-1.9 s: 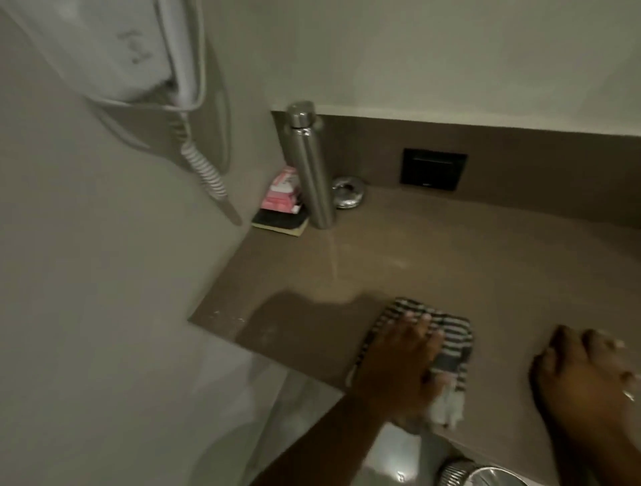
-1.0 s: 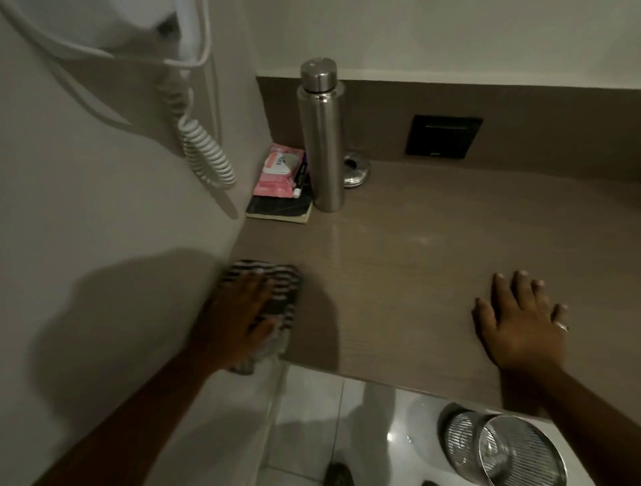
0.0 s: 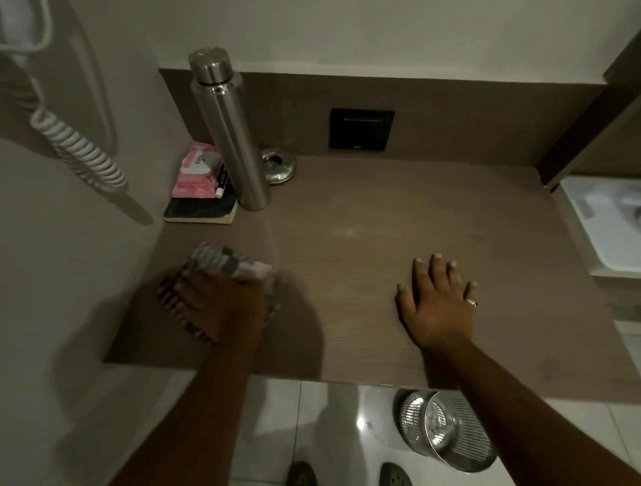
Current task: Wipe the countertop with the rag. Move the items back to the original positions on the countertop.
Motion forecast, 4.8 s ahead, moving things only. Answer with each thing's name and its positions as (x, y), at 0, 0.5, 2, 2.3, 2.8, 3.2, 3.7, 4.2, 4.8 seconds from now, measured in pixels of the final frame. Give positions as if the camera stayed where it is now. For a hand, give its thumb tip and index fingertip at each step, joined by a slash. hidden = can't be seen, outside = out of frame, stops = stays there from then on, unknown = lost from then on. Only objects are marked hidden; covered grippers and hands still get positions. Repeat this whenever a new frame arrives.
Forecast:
black and white checkered rag: (218, 286) (213, 273) (462, 334) (528, 316) outside (625, 226) (619, 228) stops
left hand: (240, 272)/(211, 267) (246, 256)/(203, 262) (435, 333)/(440, 336) (499, 288)/(510, 294) (632, 216)/(629, 213) (617, 234)/(607, 238) (512, 254)/(510, 245) (261, 279)/(258, 273) (232, 191)/(227, 184)
right hand: (402, 286)/(419, 262) (482, 268)/(510, 249) (482, 319)/(486, 330) (542, 295)/(521, 298) outside outside (584, 231)/(576, 242) (347, 195)/(360, 186) (197, 112)/(234, 67)

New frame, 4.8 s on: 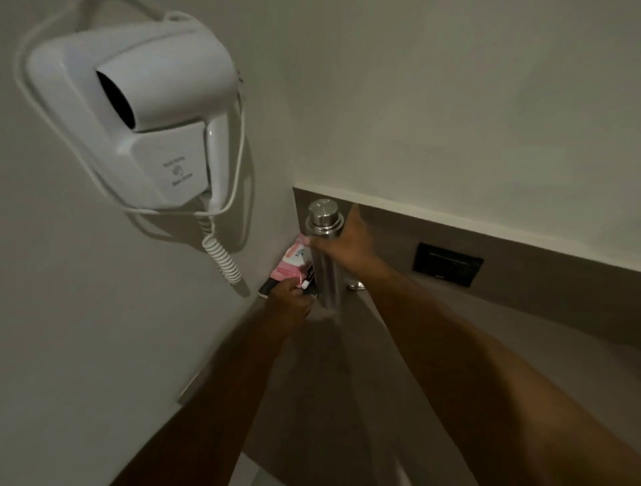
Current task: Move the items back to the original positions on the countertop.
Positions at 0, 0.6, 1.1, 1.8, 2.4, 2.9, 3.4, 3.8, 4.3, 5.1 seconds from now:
stainless steel bottle: (325, 257) (458, 289) outside (639, 388) (595, 391) stops
round metal ashtray: (356, 286) (356, 286) (356, 286) (356, 286) (356, 273) (349, 312) (342, 314) stops
pink wet wipes pack: (293, 261) (293, 261) (293, 261) (293, 261) (293, 261) (293, 261) (301, 253) (301, 254) (450, 338) (451, 358)
blue-capped marker: (307, 278) (307, 278) (307, 278) (307, 278) (307, 278) (307, 278) (319, 268) (330, 269) (479, 462) (513, 474)
left hand: (311, 299)/(310, 291) (451, 351)/(444, 316) outside/(626, 384) (497, 370)/(490, 342) (336, 270)/(336, 269) (331, 306)/(336, 294) (301, 266)/(289, 257) (304, 268)/(285, 258) (425, 352)/(435, 314) (331, 295)/(328, 289)
right hand: (302, 244)/(342, 208) (442, 255)/(473, 244) outside (561, 385)/outside (366, 270)/(371, 283) (361, 315)/(362, 325) (318, 261)/(322, 265) (317, 258)/(325, 263) (461, 439)/(479, 464) (393, 329)/(398, 347)

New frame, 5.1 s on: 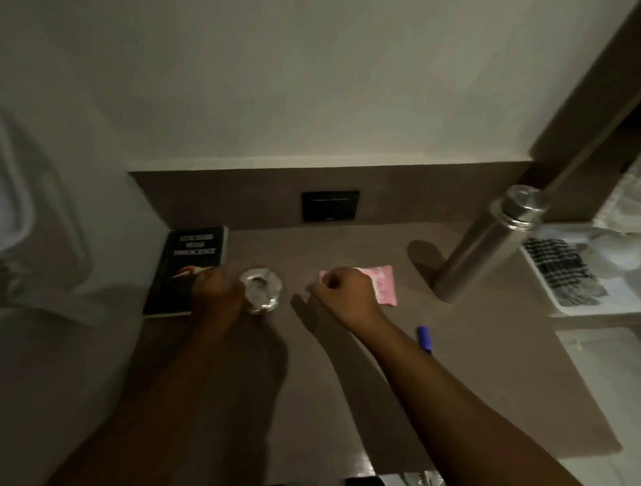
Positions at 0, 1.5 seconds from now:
black paperback book: (186, 270) (296, 403)
left hand: (237, 280)/(230, 275) (252, 420)/(254, 414)
right hand: (314, 285)/(324, 299) (324, 392)/(324, 392)

